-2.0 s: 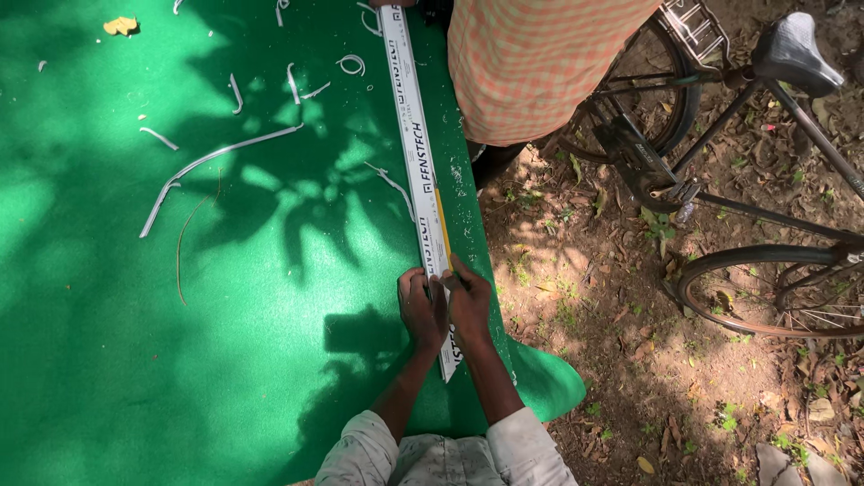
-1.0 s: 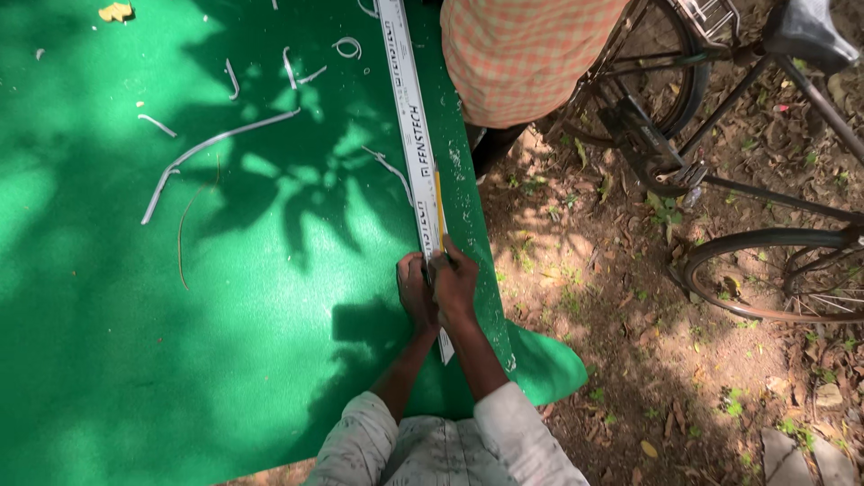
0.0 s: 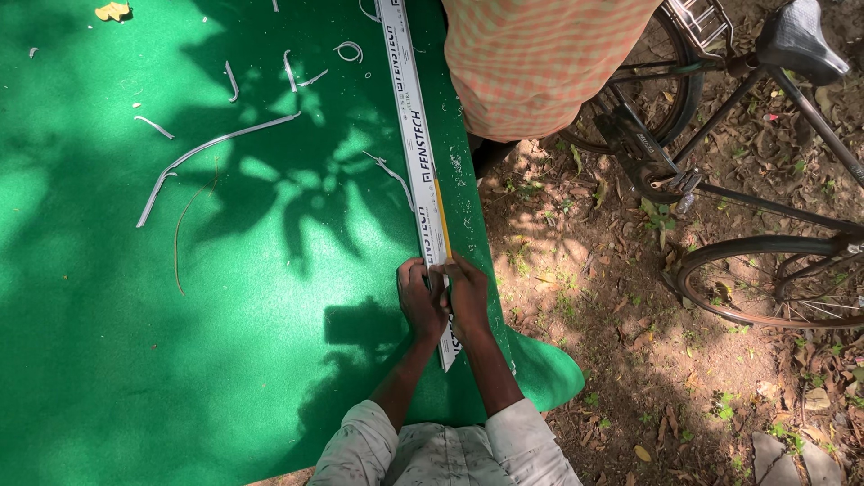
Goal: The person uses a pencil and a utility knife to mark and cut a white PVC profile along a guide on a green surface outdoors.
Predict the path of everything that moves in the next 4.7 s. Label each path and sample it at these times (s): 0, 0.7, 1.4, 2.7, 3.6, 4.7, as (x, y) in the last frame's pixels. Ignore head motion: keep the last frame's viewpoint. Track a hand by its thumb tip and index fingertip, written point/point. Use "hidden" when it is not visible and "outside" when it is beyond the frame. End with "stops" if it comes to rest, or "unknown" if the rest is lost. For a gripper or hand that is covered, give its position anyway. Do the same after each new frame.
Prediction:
long white PVC profile: (423, 180) (424, 180) (425, 183) (424, 179) (422, 191) (426, 201)
right hand: (444, 266)/(440, 251) (448, 247)/(446, 233) (450, 266)/(449, 248) (444, 237)/(435, 231) (448, 274)/(446, 259) (449, 267)/(447, 255)

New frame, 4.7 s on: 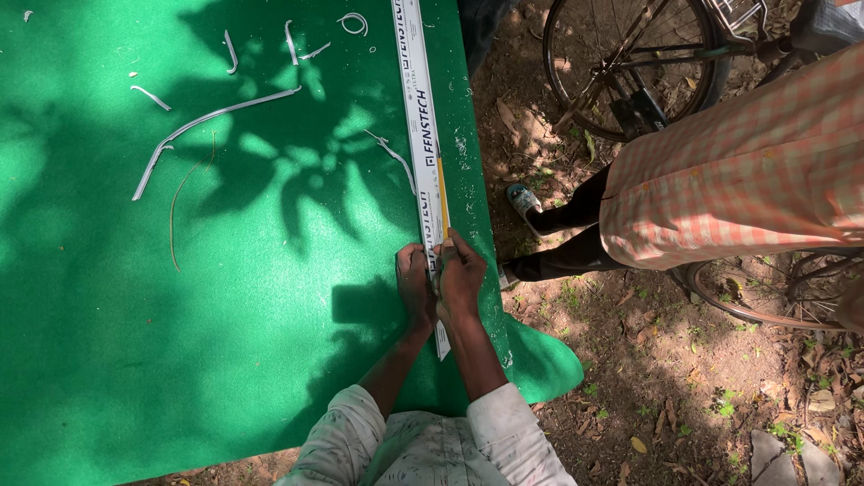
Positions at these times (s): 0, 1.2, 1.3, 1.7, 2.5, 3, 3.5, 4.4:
long white PVC profile: (425, 173) (426, 162) (424, 168) (421, 163) (428, 160) (428, 154) (427, 149) (381, 63)
yellow screwdriver with green handle: (445, 223) (444, 217) (443, 218) (442, 210) (443, 218) (444, 209) (445, 191) (465, 266)
left hand: (427, 257)/(425, 252) (433, 255)/(426, 247) (418, 249)/(416, 243) (419, 250)/(422, 245) (438, 247)/(428, 242) (444, 243)/(432, 247) (446, 249)/(431, 241) (387, 238)/(373, 248)
right hand: (449, 245)/(448, 231) (448, 239)/(447, 224) (444, 236)/(443, 224) (447, 231)/(447, 217) (451, 242)/(452, 225) (453, 232)/(450, 216) (448, 213)/(452, 193) (488, 281)/(499, 274)

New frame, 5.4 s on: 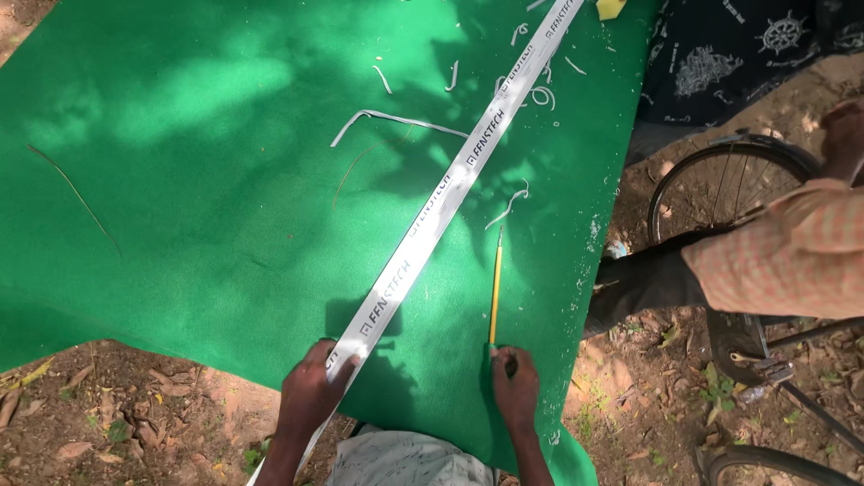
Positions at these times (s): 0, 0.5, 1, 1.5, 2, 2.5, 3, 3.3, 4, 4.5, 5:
long white PVC profile: (454, 189) (458, 212) (489, 163) (478, 152) (483, 139) (490, 125) (487, 113) (491, 117) (489, 133) (493, 146) (489, 165)
yellow screwdriver with green handle: (494, 313) (480, 287) (492, 287) (488, 274) (494, 288) stops
yellow utility knife: outside outside outside outside outside outside outside outside outside (596, 144) (590, 177)
left hand: (357, 360)/(339, 350) (377, 372)/(358, 363) (376, 365)/(353, 349) (453, 300)/(449, 301) (368, 304)/(360, 296) (370, 301)/(363, 282) (372, 306)/(361, 285) (372, 322)/(369, 310) (382, 323)/(366, 321) (398, 317)/(384, 310) (415, 300)/(400, 298)
right hand: (491, 353)/(502, 353) (476, 299)/(480, 301) (476, 307)/(477, 306) (467, 279)/(471, 284) (677, 16)/(643, 30) (474, 240)/(492, 216) (472, 269)/(486, 246) (474, 275)/(488, 253) (548, 210)/(552, 202) (624, 164)/(628, 130) (596, 195)/(598, 174)

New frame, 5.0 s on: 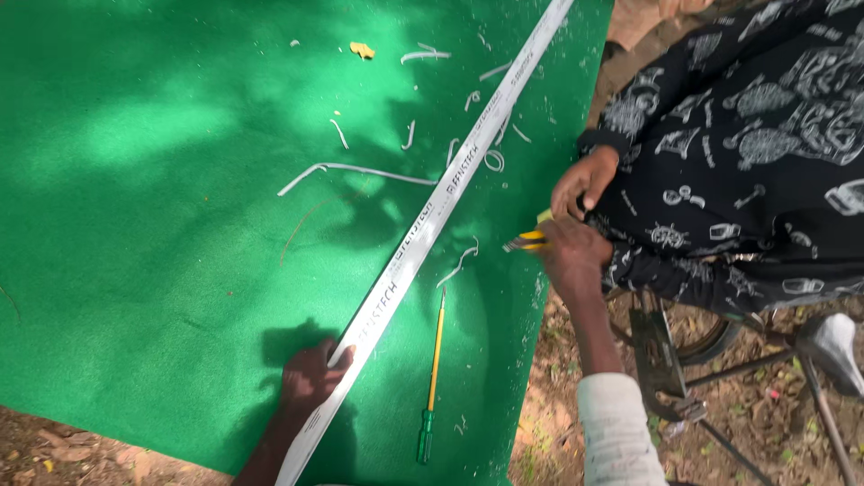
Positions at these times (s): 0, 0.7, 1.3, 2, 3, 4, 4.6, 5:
long white PVC profile: (435, 216) (416, 240) (420, 235) (422, 232) (428, 234) (426, 242) (426, 247) (424, 252)
yellow utility knife: (529, 242) (370, 367) (315, 356) (339, 325) (308, 355) (270, 392) (254, 411) (210, 453)
left hand: (355, 353)/(338, 350) (347, 352)/(328, 358) (363, 369)/(342, 372) (368, 377)/(345, 379) (377, 373)/(356, 378) stops
right hand: (535, 251)/(537, 232) (443, 321)/(441, 301) (454, 281)/(456, 257) (463, 253)/(455, 241) (461, 260)/(457, 252) (453, 273)/(451, 268) (452, 278)/(449, 275) (444, 295)/(441, 293)

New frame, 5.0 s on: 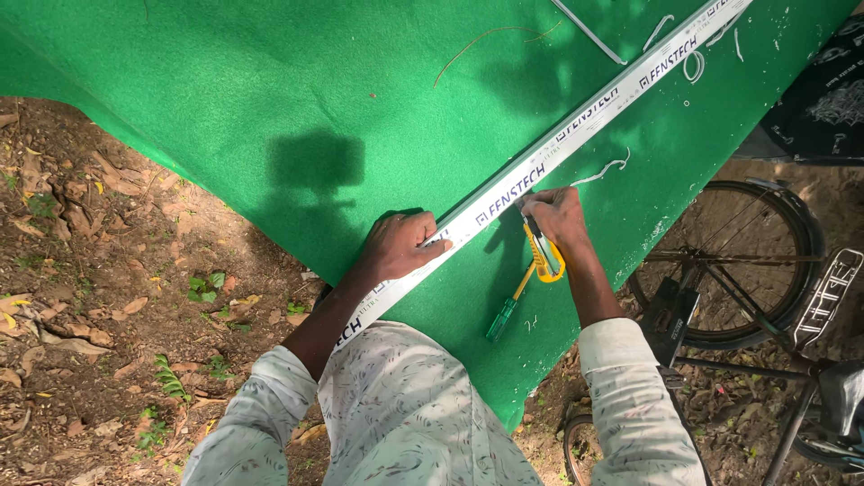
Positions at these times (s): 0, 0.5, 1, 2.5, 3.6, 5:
yellow utility knife: (543, 250) (544, 247) (572, 228) stops
right hand: (526, 207)/(522, 203) (528, 205)/(525, 200) (546, 188)/(548, 199) (540, 191)/(538, 207) (540, 197)/(542, 207) (539, 200)/(542, 209)

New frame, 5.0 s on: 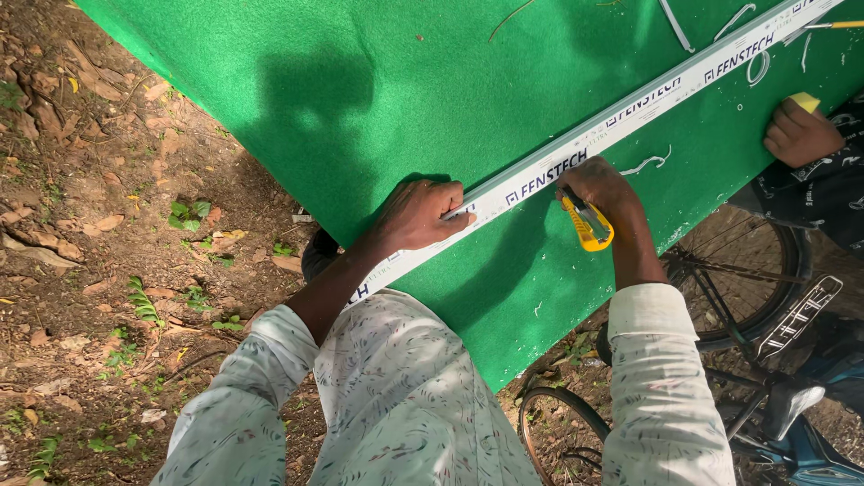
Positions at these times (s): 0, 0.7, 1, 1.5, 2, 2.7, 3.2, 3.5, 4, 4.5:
long white PVC profile: (601, 135) (596, 140) (596, 141) (585, 141) (598, 129) (514, 172) stops
yellow utility knife: (587, 220) (566, 239) (557, 248) hidden hidden (488, 281) (398, 339) (326, 370) (484, 287) (516, 257)
left hand: (472, 219)/(445, 210) (473, 217)/(446, 212) (472, 218)/(445, 212) (468, 215)/(441, 209) (449, 212)/(427, 198) (376, 78)/(368, 71) (367, 53)/(362, 43) (386, 45)/(381, 36) (362, 49)/(358, 40) (355, 62)/(351, 55)
right hand: (561, 188)/(562, 197) (555, 189)/(551, 206) (555, 191)/(549, 198) (542, 192)/(546, 185) (527, 180)/(532, 179) (513, 237)/(505, 230) (448, 315)/(436, 309) (377, 355)/(366, 346) (491, 242)/(495, 242) (503, 197)/(508, 196)

